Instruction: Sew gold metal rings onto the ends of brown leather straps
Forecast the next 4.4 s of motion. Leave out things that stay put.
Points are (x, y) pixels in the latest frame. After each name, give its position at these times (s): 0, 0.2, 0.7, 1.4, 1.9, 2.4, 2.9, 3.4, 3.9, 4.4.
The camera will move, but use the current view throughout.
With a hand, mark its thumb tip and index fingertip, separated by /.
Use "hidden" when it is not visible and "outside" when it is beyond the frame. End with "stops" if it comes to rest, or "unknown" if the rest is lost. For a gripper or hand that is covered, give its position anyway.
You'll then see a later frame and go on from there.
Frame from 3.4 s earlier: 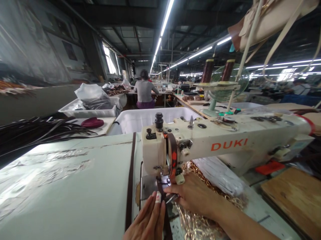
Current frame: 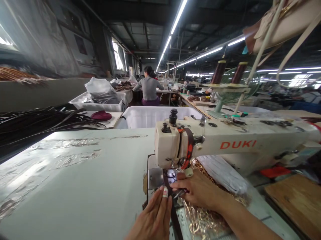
left hand: (159, 217)/(172, 199) (159, 218)/(172, 200) (156, 220)/(172, 201) (163, 220)/(172, 201) (161, 221)/(172, 202) (159, 221)/(172, 201) (160, 220)/(172, 202) (159, 219)/(172, 201) (179, 232)/(171, 197) (172, 192)/(169, 193)

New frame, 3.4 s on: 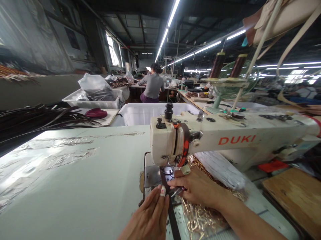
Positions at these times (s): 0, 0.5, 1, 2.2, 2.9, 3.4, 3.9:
brown leather strap with gold clasp: (165, 183) (165, 184) (166, 184) (155, 171) (144, 161) (138, 148) (154, 199)
left hand: (156, 217)/(169, 199) (176, 230)/(168, 194) (168, 190)/(166, 191) (159, 176)/(158, 171) (146, 180)/(161, 172) (143, 175)/(159, 177) (152, 212)/(165, 187)

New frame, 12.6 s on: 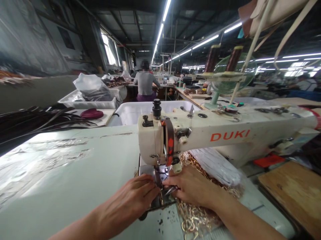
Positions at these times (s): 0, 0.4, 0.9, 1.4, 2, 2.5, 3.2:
brown leather strap with gold clasp: (158, 178) (158, 175) (158, 172) (157, 171) (132, 166) (116, 225) outside
metal thread snips: (171, 191) (168, 184) (166, 184) (166, 184) (185, 212) outside outside
left hand: (154, 193)/(164, 191) (153, 182)/(159, 178) (155, 180)/(160, 175) (154, 174)/(157, 169) (136, 200)/(138, 205) outside unknown
right hand: (171, 191)/(164, 189) (172, 182)/(164, 179) (170, 182)/(163, 177) (170, 183)/(164, 180) (187, 210)/(179, 214) outside unknown

